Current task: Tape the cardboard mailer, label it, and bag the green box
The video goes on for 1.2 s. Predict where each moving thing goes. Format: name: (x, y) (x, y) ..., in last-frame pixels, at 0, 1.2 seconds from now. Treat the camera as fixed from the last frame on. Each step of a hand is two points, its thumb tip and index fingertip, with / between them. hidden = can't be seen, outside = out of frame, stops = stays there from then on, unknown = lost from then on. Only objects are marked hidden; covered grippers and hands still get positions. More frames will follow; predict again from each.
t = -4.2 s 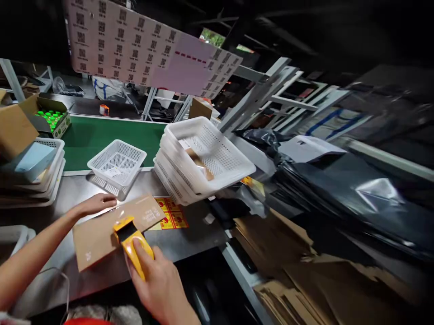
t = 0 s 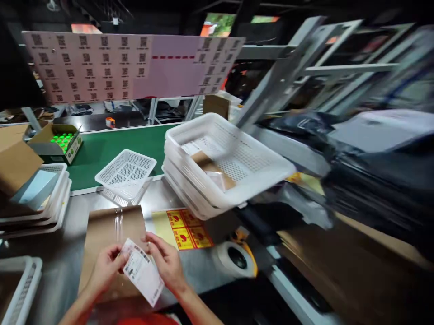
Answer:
white shipping label: (142, 271) outside
left hand: (134, 254)/(132, 261) outside
right hand: (145, 245)/(139, 236) outside

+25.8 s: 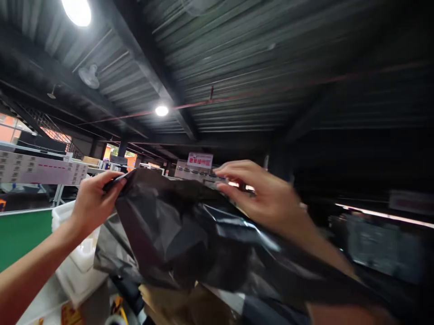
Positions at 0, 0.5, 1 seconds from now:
black plastic bag: (197, 239) outside hidden

